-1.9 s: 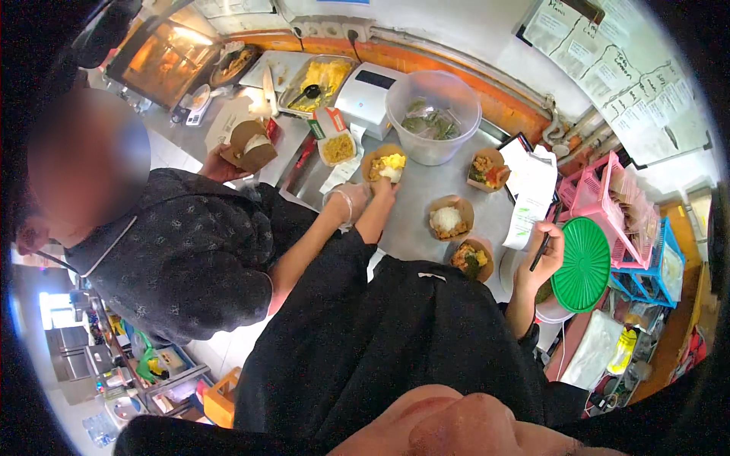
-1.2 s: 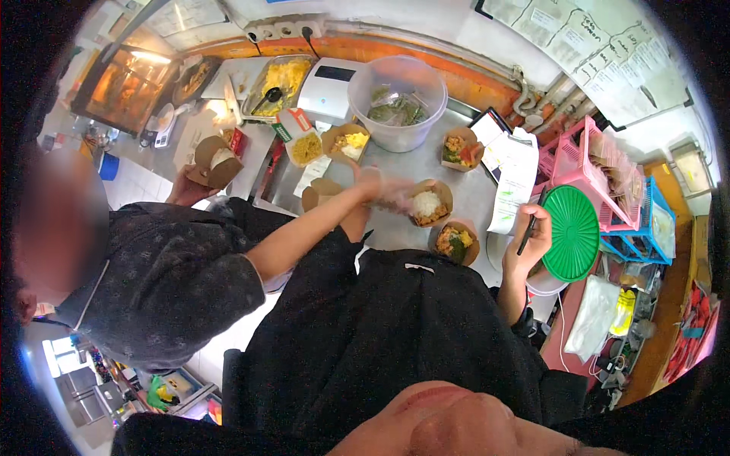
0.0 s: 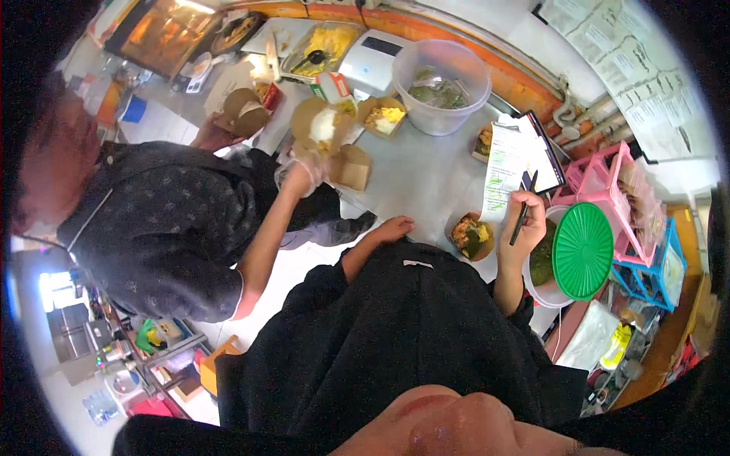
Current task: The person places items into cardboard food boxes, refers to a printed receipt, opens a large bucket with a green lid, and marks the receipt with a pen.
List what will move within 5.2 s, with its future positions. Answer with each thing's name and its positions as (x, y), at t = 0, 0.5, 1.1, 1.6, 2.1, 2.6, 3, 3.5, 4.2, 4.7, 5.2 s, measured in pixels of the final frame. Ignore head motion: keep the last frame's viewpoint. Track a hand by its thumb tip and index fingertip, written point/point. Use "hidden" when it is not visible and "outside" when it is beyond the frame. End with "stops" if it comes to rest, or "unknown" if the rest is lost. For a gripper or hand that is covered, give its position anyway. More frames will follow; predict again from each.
cardboard food box with meat, greens and red sauce: (484, 141) (484, 141) (484, 141) (484, 141) (484, 141) (484, 141) (484, 141) (504, 142) (493, 132) (501, 138) (501, 138)
printed receipt with green marks: (503, 172) (497, 169) (498, 169) (498, 169) (500, 170) (529, 173) (556, 175) (574, 246) (586, 237) (577, 238) (570, 228)
black pen: (522, 211) (518, 208) (520, 206) (520, 204) (522, 205) (542, 214) (566, 218) (571, 289) (585, 280) (578, 278) (574, 269)
left hand: (414, 224)/(413, 220) (393, 198)/(396, 196) (371, 181)/(372, 177) (375, 180)/(374, 174) (391, 190)/(392, 189) (398, 191)/(400, 192) (459, 208)/(460, 196) (490, 135)/(495, 138) (494, 162)/(482, 134) (506, 211)/(510, 204) (463, 210)/(458, 206)
right hand: (514, 195)/(516, 195) (510, 192)/(510, 192) (510, 191)/(511, 192) (511, 190)/(511, 189) (516, 192)/(517, 191) (538, 191)/(539, 191) (562, 202)/(564, 203) (573, 272)/(572, 274) (585, 264)/(586, 266) (576, 261)/(578, 263) (570, 253)/(573, 254)

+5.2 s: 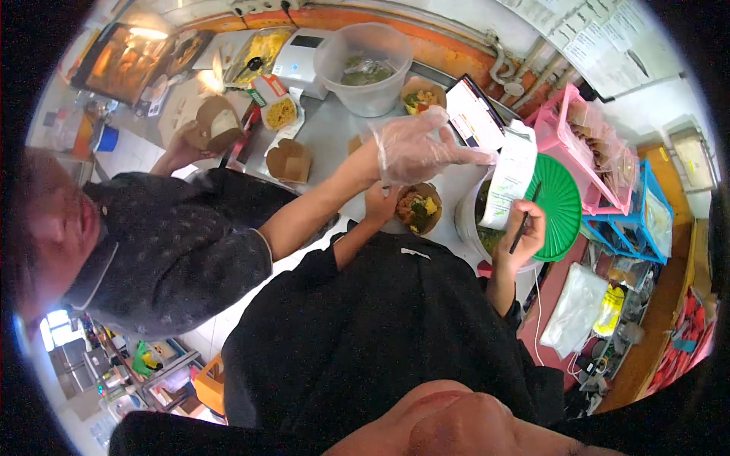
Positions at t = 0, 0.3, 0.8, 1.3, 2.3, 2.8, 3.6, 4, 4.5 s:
printed receipt with green marks: (510, 174) (501, 172) (487, 166) (464, 159) (454, 163) (484, 183) (484, 185) (466, 177) (465, 183)
black pen: (525, 220) (518, 215) (505, 213) (471, 206) (507, 214) (507, 212) (504, 216) (489, 213) (490, 206)
left hand: (400, 182)/(397, 180) (428, 180)/(432, 174) (485, 160)/(510, 147) (457, 134)/(491, 138) (441, 137)/(476, 138) (417, 226)/(414, 226) (425, 165)/(427, 160) (428, 204)/(432, 193) (436, 197)/(441, 196)
right hand: (516, 203)/(519, 203) (511, 199)/(513, 200) (497, 198)/(500, 197) (466, 205)/(471, 201) (496, 207)/(498, 202) (487, 199)/(498, 211) (492, 204)/(494, 215) (478, 197)/(482, 205) (479, 195)/(481, 203)

